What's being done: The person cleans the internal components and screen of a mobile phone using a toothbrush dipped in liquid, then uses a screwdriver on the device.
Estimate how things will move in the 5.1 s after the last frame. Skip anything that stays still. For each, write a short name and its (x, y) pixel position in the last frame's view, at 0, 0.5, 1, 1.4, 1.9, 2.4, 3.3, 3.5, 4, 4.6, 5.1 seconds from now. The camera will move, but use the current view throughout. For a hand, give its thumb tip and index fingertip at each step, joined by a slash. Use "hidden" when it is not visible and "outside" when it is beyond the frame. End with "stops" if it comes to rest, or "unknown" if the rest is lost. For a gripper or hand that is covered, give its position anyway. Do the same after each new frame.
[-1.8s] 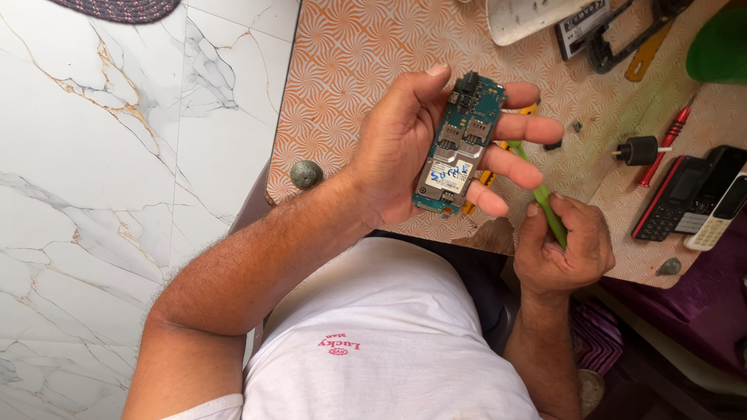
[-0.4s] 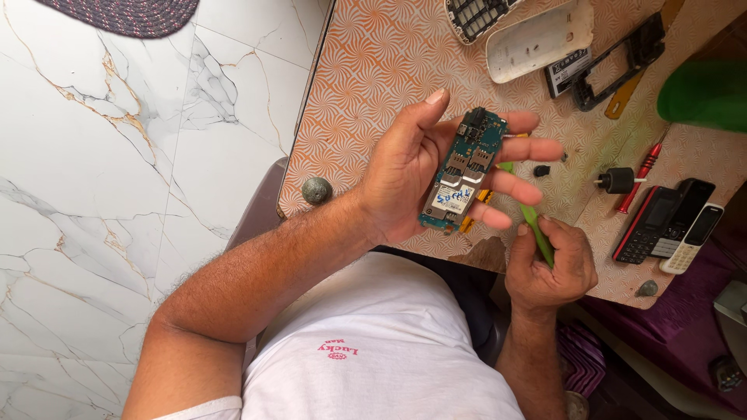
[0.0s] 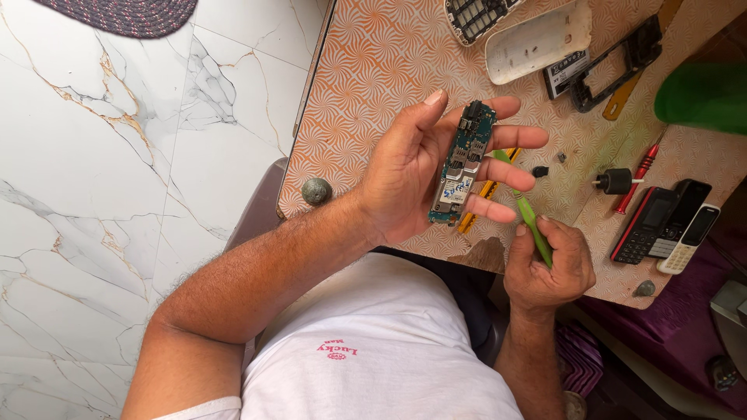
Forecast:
phone circuit board with screen: (462, 163) (462, 161) (463, 160) (477, 165) (476, 162) (476, 160) (459, 172) (459, 175) (459, 172) (454, 165) (450, 156)
green toothbrush: (525, 210) (523, 209) (522, 208) (523, 212) (522, 209) (523, 209) (527, 209) (526, 209) (527, 208) (575, 205) (579, 183)
left hand: (434, 90)/(519, 102) (435, 91)/(508, 93) (446, 104)/(505, 93) (480, 152)/(497, 96) (485, 152)/(491, 98) (484, 151)/(490, 98) (457, 116)/(527, 120) (458, 118)/(527, 121) (455, 115)/(526, 122) (449, 110)/(511, 103) (453, 107)/(491, 109)
right hand: (523, 223)/(541, 222) (524, 224)/(541, 222) (522, 224)/(539, 222) (521, 223)/(539, 219) (521, 220)/(539, 216) (521, 221)/(539, 218) (524, 221)/(543, 221) (525, 222)/(544, 221) (525, 220)/(542, 218) (567, 227)/(582, 226) (554, 209)/(573, 198)

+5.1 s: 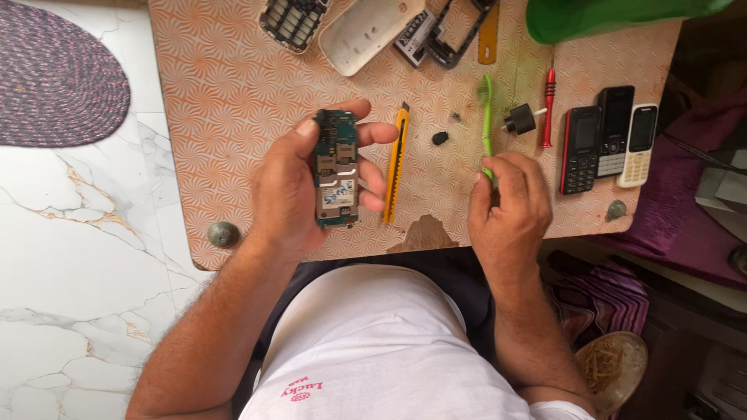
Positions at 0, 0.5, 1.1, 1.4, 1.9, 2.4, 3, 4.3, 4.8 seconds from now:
green toothbrush: (487, 142) (512, 110) stops
yellow utility knife: (396, 163) (391, 146) (410, 143) (410, 143) (410, 143) (410, 143) (410, 143) (499, 123) (494, 128)
black roll with white stick: (521, 119) (521, 119) (518, 118) (537, 111) (516, 121) (506, 127) (518, 62) (535, 41) (535, 41)
left hand: (310, 125)/(362, 109) (294, 111)/(357, 98) (299, 112)/(364, 103) (297, 102)/(369, 93) (295, 106)/(368, 96) (301, 103)/(369, 98) (301, 102)/(368, 99) (300, 100)/(368, 94) (289, 100)/(362, 92)
right hand: (483, 174)/(490, 158) (368, 173)/(385, 118) (512, 127)/(528, 114) (568, 112)/(573, 92) (576, 115)/(573, 100) (501, 134)/(521, 101) (510, 56)/(534, 58) (491, 150)/(508, 136) (498, 138)/(507, 130)

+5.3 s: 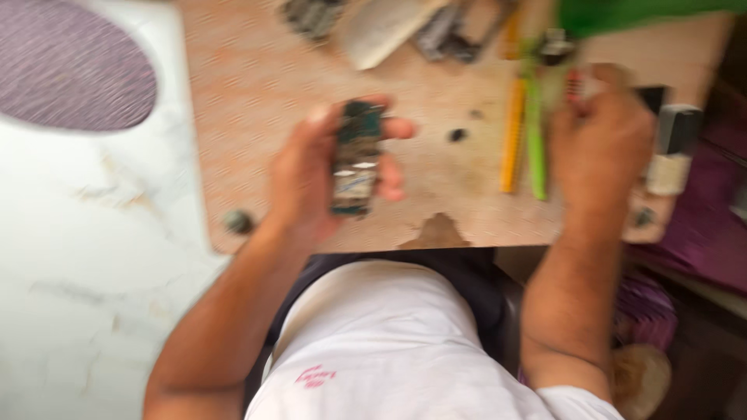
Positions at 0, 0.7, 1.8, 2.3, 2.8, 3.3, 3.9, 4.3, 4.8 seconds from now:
red screwdriver: (573, 89) (533, 211) (398, 265) (397, 265) (392, 266) (414, 260) (420, 236) (415, 241) (411, 245)
left hand: (319, 106)/(384, 98) (305, 104)/(386, 100) (290, 104)/(385, 100) (291, 104)/(383, 99) (291, 107)/(384, 102) (291, 107)/(390, 106) (303, 105)/(400, 116) (329, 123)/(403, 121) (327, 120)/(400, 119)
right hand: (572, 109)/(588, 77) (511, 180)/(523, 167) (424, 269)/(419, 238) (426, 267)/(420, 236) (423, 271)/(416, 239) (447, 268)/(443, 231) (441, 239)/(443, 206) (446, 250)/(448, 214) (444, 254)/(443, 217)

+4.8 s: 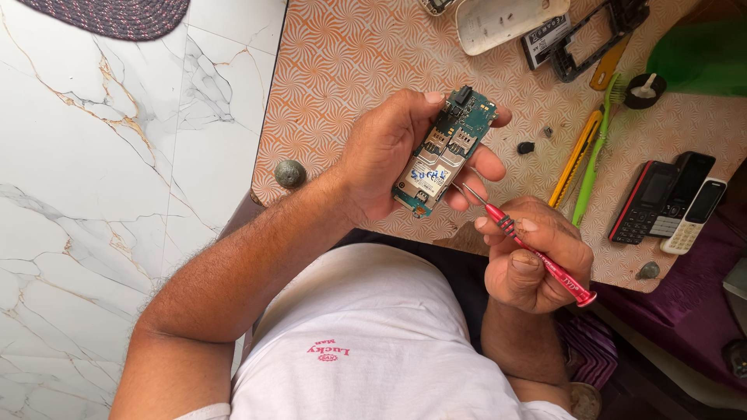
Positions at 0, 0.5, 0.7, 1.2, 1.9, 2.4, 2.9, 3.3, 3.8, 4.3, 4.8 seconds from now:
phone circuit board with screen: (445, 150) (444, 146) (445, 145) (445, 144) (447, 152) (447, 153) (447, 152) (442, 151) (441, 142) (460, 153) (466, 143)
red screwdriver: (532, 249) (534, 252) (532, 254) (523, 257) (538, 239) (529, 240) (515, 242) (528, 250) (516, 254) (556, 255) (567, 218)
left hand: (433, 93)/(502, 116) (429, 94)/(501, 109) (430, 92)/(500, 109) (428, 92)/(499, 107) (435, 100)/(503, 117) (436, 101)/(504, 119) (436, 100)/(504, 121) (428, 92)/(501, 118) (421, 83)/(498, 105) (477, 128)/(488, 121) (458, 154)/(493, 103)
right hand: (527, 263)/(532, 226) (528, 266)/(533, 231) (526, 268)/(530, 231) (519, 272)/(518, 237) (534, 253)/(537, 221) (522, 249)/(526, 216) (506, 250)/(506, 214) (522, 266)/(526, 229) (511, 272)/(516, 235) (556, 272)/(558, 234) (560, 226)/(598, 201)

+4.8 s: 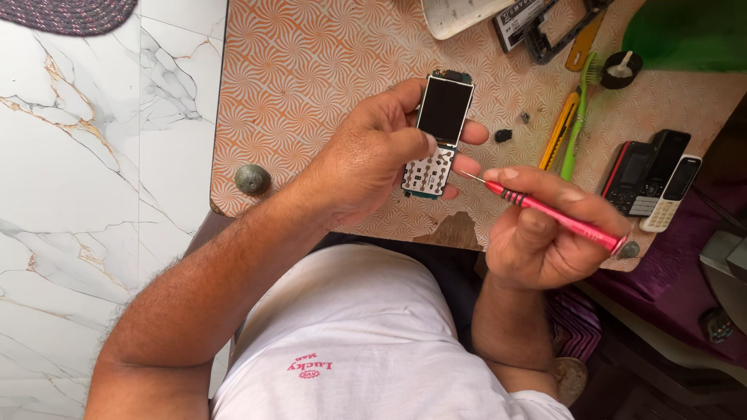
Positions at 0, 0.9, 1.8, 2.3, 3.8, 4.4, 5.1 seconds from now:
phone circuit board with screen: (438, 135) (442, 132) (440, 134) (442, 127) (448, 149) (436, 147) (464, 167)
red screwdriver: (545, 211) (545, 190) (529, 186) (557, 179) (558, 175) (609, 161) outside
left hand: (430, 147)/(464, 90) (431, 155)/(466, 104) (431, 161)/(468, 110) (406, 70)/(471, 96) (449, 116)/(474, 115) (444, 112)/(464, 114) (463, 176)/(472, 167)
right hand: (538, 221)/(577, 192) (531, 185)/(635, 201) (508, 184)/(603, 195) (535, 177)/(655, 181) (555, 178)/(612, 140) (618, 164)/(634, 142) outside

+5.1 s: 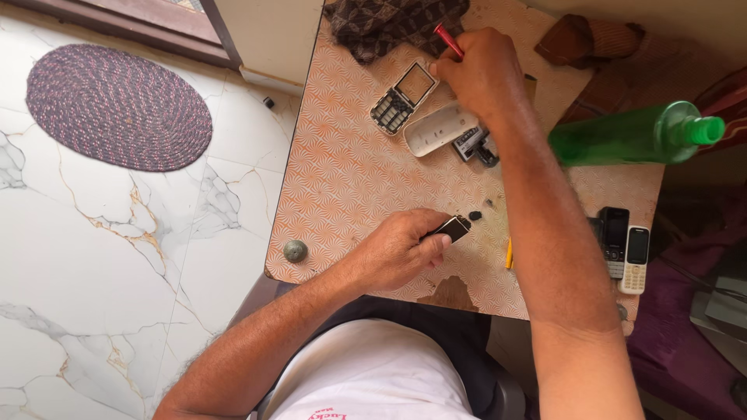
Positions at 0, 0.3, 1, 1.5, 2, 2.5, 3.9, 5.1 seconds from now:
red screwdriver: (451, 42) (445, 47) (487, 67) (539, 98) (567, 161) (568, 151) (555, 154) (541, 148)
phone front casing with keypad: (405, 96) (404, 97) (420, 116) (451, 139) (473, 168) (480, 158) (480, 160) (461, 160)
left hand: (448, 238)/(455, 234) (448, 245)/(456, 233) (446, 249)/(456, 233) (444, 248)/(459, 228) (448, 249)/(460, 224) (452, 249)/(464, 228) (342, 160)/(344, 149) (340, 97)/(345, 44)
right hand: (433, 68)/(447, 67) (430, 70)/(445, 71) (453, 90)/(458, 87) (490, 118)/(495, 109) (515, 157)/(523, 158) (519, 146)/(527, 146) (514, 145)/(518, 147) (500, 146)/(501, 147)

